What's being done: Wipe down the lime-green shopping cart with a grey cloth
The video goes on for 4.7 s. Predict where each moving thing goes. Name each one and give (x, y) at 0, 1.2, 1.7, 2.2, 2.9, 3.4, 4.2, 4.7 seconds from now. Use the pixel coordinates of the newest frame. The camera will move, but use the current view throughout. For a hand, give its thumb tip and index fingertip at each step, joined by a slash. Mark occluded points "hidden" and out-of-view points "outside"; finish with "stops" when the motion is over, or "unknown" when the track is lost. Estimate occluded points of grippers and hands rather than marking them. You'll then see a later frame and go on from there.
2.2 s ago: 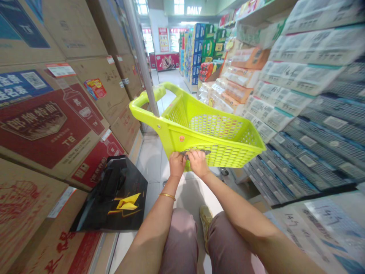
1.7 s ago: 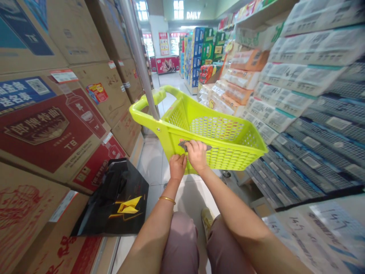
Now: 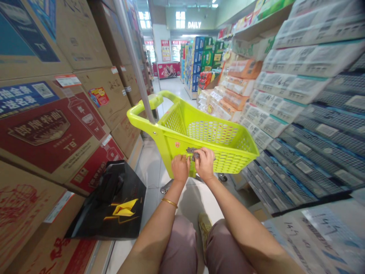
grey cloth: (198, 155) (196, 155) (194, 152) (195, 146) (194, 155) (196, 152) (198, 159) (199, 160)
right hand: (197, 156)/(194, 152) (190, 156)/(187, 152) (188, 155)/(184, 152) (192, 149)/(188, 144) (187, 162)/(184, 158) (192, 154)/(188, 151) (191, 163)/(188, 159) (190, 165)/(188, 161)

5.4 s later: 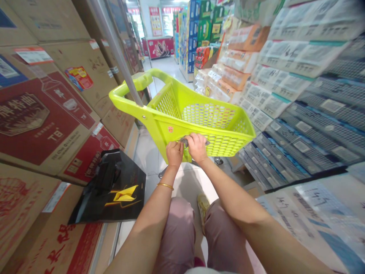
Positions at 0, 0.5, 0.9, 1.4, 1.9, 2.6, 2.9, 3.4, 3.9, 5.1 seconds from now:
grey cloth: (194, 141) (195, 147) (196, 142) (196, 148) (195, 139) (196, 150) (196, 143) (195, 147) (196, 150) (194, 153)
left hand: (182, 143)/(182, 146) (183, 142)/(182, 143) (182, 143)/(182, 143) (181, 151)/(180, 150) (184, 148)/(183, 150) stops
right hand: (187, 142)/(184, 138) (186, 154)/(184, 151) (189, 144)/(186, 140) (189, 153)/(186, 149) (188, 143)/(186, 138) (189, 156)/(186, 154) (190, 144)/(187, 139) (187, 151)/(184, 148) (189, 153)/(186, 150) (187, 158)/(185, 156)

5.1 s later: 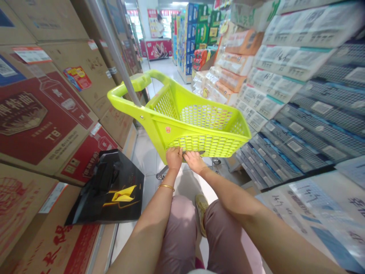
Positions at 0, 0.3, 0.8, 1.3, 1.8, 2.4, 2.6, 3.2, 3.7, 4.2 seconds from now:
grey cloth: (193, 153) (194, 145) (192, 148) (195, 143) (196, 139) (201, 136) (200, 135) (202, 144) stops
left hand: (182, 148)/(181, 152) (181, 148)/(181, 153) (179, 149)/(180, 153) (181, 148)/(180, 152) (187, 147)/(186, 146) (193, 142)/(192, 145) (191, 143)/(191, 146) stops
right hand: (185, 158)/(184, 156) (187, 146)/(185, 142) (184, 154)/(182, 151) (188, 144)/(185, 140) (193, 141)/(190, 136) (199, 138)/(195, 133) (196, 138)/(193, 133) (194, 148)/(191, 144) (194, 144)/(192, 140) (195, 146)/(193, 143)

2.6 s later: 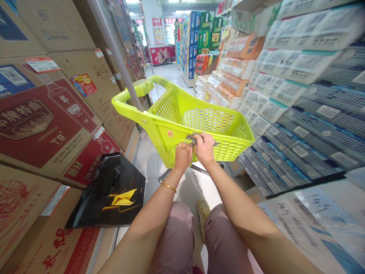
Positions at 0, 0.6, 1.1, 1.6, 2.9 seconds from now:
grey cloth: (201, 139) (202, 148) (201, 145) (203, 147) (200, 139)
right hand: (196, 142)/(193, 137) (194, 152)/(191, 148) (194, 148)/(192, 144) (195, 150)/(193, 147) (198, 139)/(194, 134)

